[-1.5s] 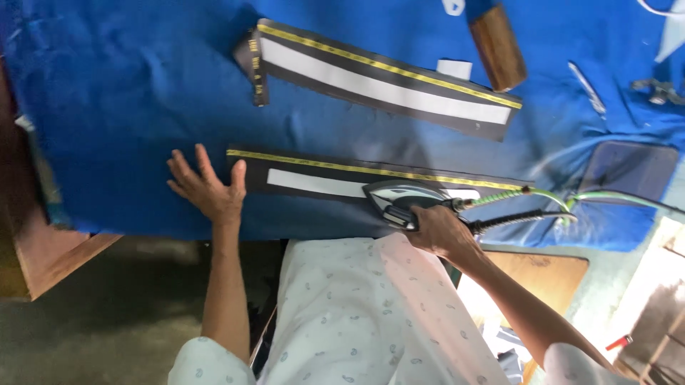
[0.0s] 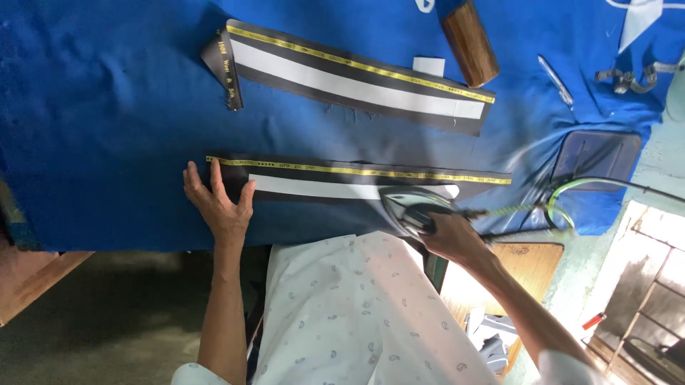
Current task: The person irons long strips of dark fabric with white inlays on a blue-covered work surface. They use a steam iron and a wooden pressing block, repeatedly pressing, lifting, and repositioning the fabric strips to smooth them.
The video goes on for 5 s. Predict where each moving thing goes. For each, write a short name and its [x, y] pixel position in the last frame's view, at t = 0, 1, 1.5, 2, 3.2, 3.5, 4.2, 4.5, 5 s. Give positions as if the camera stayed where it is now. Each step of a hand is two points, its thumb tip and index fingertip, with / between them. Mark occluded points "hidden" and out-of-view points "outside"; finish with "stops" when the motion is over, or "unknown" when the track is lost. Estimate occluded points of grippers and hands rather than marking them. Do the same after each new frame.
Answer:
steam iron: [420, 211] [335, 197] [331, 198] [338, 198] [350, 201] [361, 205] [348, 198] [341, 194] [337, 193]
small white interfacing piece: [429, 66] [429, 66] [429, 66] [429, 66] [429, 66] [429, 66] [370, 29] [184, 113] [156, 126]
left hand: [254, 182]/[214, 161] [237, 180]/[201, 161] [249, 178]/[206, 154] [252, 180]/[208, 155] [244, 110]/[243, 96] [425, 60]/[426, 49] [365, 26]/[364, 23] [171, 113]/[171, 96] [249, 172]/[205, 139]
right hand: [413, 238]/[422, 235] [335, 233]/[338, 218] [329, 241]/[338, 228] [336, 237]/[343, 226] [345, 231]/[352, 228] [352, 231]/[356, 229] [338, 232]/[344, 227] [339, 232]/[344, 218] [330, 231]/[348, 223]

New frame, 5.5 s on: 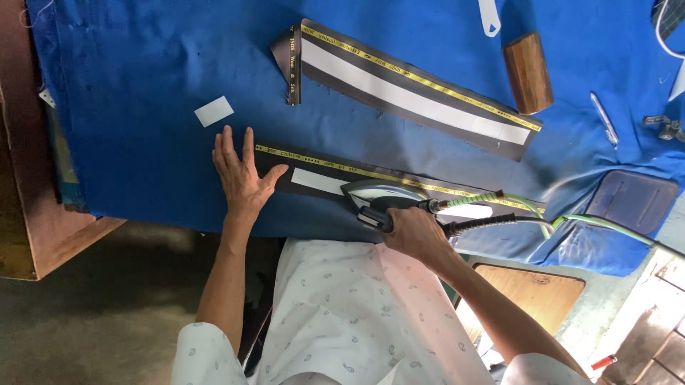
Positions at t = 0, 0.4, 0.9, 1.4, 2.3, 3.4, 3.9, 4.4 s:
steam iron: [387, 203] [407, 208] [431, 218] [336, 185] stops
small white interfacing piece: [214, 111] [214, 111] [214, 111] [214, 111] [214, 110] [275, 160] [291, 185] [273, 169]
left hand: [287, 164]/[250, 129] [281, 160]/[250, 130] [274, 155]/[248, 129] [270, 153]/[245, 128] [220, 115]/[202, 104] [262, 174]/[273, 167] [266, 177]/[282, 179] [259, 164]/[262, 166]
right hand: [380, 239]/[392, 233] [402, 242]/[411, 236] [423, 245]/[429, 246] [328, 223]/[337, 212] [330, 214]/[335, 213] [321, 219]/[331, 214] [322, 219]/[332, 213] [324, 218]/[336, 216]

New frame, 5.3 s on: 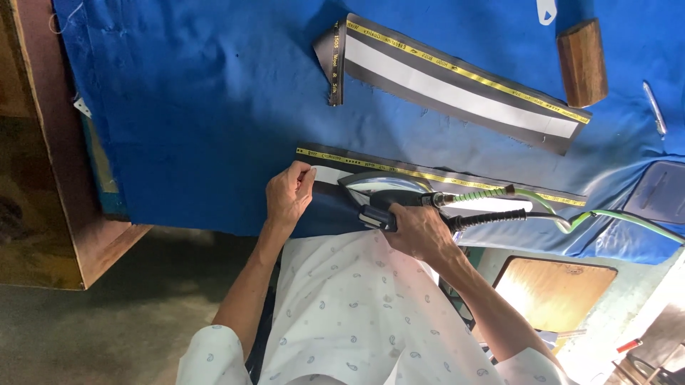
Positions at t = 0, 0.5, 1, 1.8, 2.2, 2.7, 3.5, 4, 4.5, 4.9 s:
steam iron: [387, 196] [384, 195] [384, 194] [382, 194] [380, 193] [382, 194] [382, 194] [406, 205] [365, 190] [343, 180]
left hand: [313, 170]/[310, 175] [313, 171]/[311, 176] [311, 171]/[310, 176] [311, 171]/[311, 176] [313, 171]/[311, 175] [294, 179]/[309, 173] [296, 170]/[310, 177] [297, 170]/[309, 177] [296, 168]/[306, 176] [275, 157]/[289, 159]
right hand: [384, 234]/[395, 225] [382, 234]/[393, 224] [382, 232]/[392, 221] [381, 229]/[390, 221] [377, 234]/[387, 223] [374, 235]/[388, 222] [378, 233]/[388, 222] [397, 237]/[409, 229] [363, 228]/[372, 218] [332, 222]/[345, 209]

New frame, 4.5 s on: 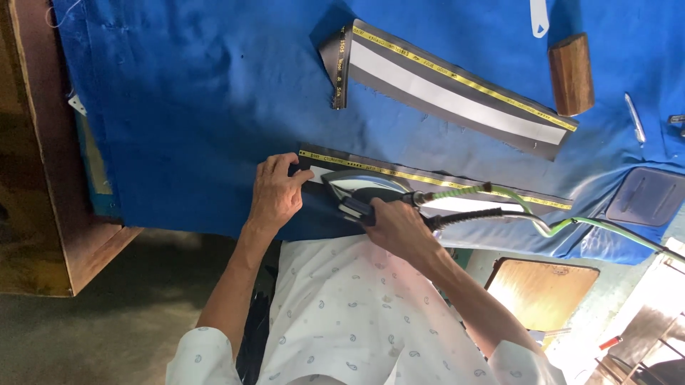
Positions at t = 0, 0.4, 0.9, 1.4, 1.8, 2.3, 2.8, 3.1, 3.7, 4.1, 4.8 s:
steam iron: [367, 194] [345, 184] [337, 184] [366, 200] [363, 196] [347, 184] [342, 181] [340, 183] [338, 181] [339, 183] [356, 188]
wooden pressing block: [570, 75] [570, 75] [570, 75] [570, 75] [572, 84] [322, 108] [215, 180] [215, 180] [215, 180] [259, 146] [278, 144]
dark fabric strip with white inlay and tapered end: [455, 94] [455, 94] [455, 94] [455, 94] [455, 94] [455, 94] [455, 94] [456, 99] [440, 91] stops
left hand: [299, 171]/[309, 179] [277, 159]/[292, 162] [399, 81]/[413, 57] [523, 81]/[590, 66] [525, 89]/[565, 59] [280, 122]/[275, 83] [290, 118]/[279, 92] [336, 82]/[338, 79] [252, 75]/[244, 56] [252, 131]/[220, 96] [248, 116]/[213, 91]
right hand: [365, 232]/[373, 222] [335, 225]/[347, 212] [318, 207]/[327, 204] [338, 204]/[336, 200] [321, 199]/[322, 191] [326, 212]/[327, 207] [327, 211]/[333, 213] [325, 212]/[333, 211] [317, 206]/[328, 209] [324, 214]/[332, 211] [332, 215]/[334, 216]

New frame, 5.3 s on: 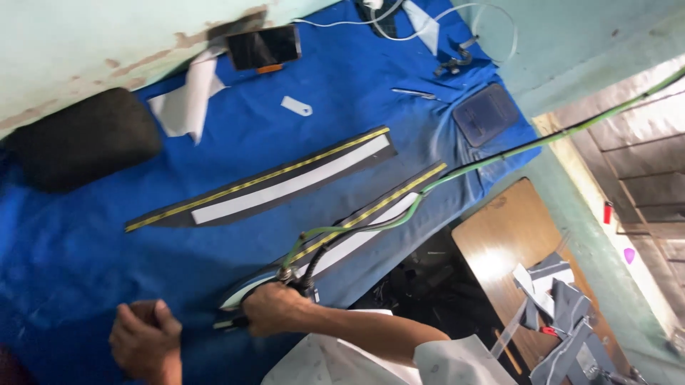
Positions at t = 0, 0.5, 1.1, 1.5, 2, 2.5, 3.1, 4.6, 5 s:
steam iron: [260, 295] [250, 300] [244, 304] stops
wooden pressing block: [144, 319] [88, 344] [77, 355] [92, 348] [93, 350] [97, 348] [122, 330] [111, 327] [107, 331]
left hand: [158, 304]/[122, 307] [146, 311]/[109, 310] [143, 311]/[107, 314] [146, 311]/[109, 313] [145, 312]/[107, 314] [145, 312]/[107, 314] [147, 311]/[113, 311] [146, 308]/[103, 311] [142, 311]/[101, 313]
right hand: [257, 326]/[266, 319] [251, 335]/[260, 319] [250, 335]/[259, 322] [248, 335]/[255, 325] [248, 336]/[254, 327] [246, 336]/[251, 328] [251, 331]/[256, 324] [245, 333]/[254, 329] [247, 335]/[256, 328]

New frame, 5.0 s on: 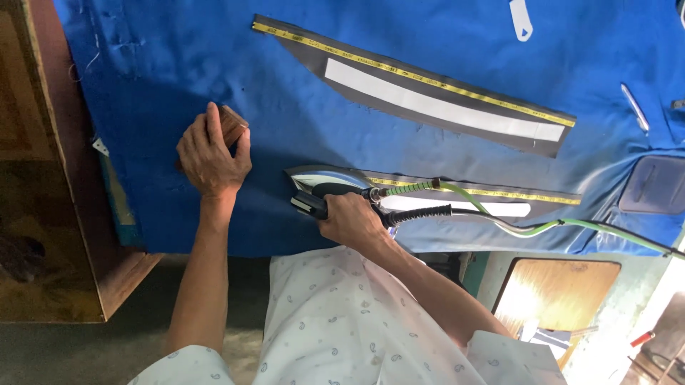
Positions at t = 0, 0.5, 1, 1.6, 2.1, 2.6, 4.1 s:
steam iron: [333, 189] [412, 220] [449, 214] [404, 203] [403, 202] [401, 204] [409, 207]
wooden pressing block: [219, 133] [322, 199] [297, 164] [286, 144] [286, 140] [282, 146] [331, 145]
left hand: [247, 130]/[211, 103] [349, 213]/[354, 193] [327, 188]/[335, 166] [323, 153]/[315, 118] [323, 148]/[314, 112] [300, 164]/[280, 139] [354, 155]/[334, 119]
right hand: [320, 222]/[329, 220] [413, 248]/[421, 243] [447, 240]/[452, 235] [404, 242]/[410, 230] [402, 241]/[409, 229] [401, 239]/[405, 228] [402, 240]/[413, 234]

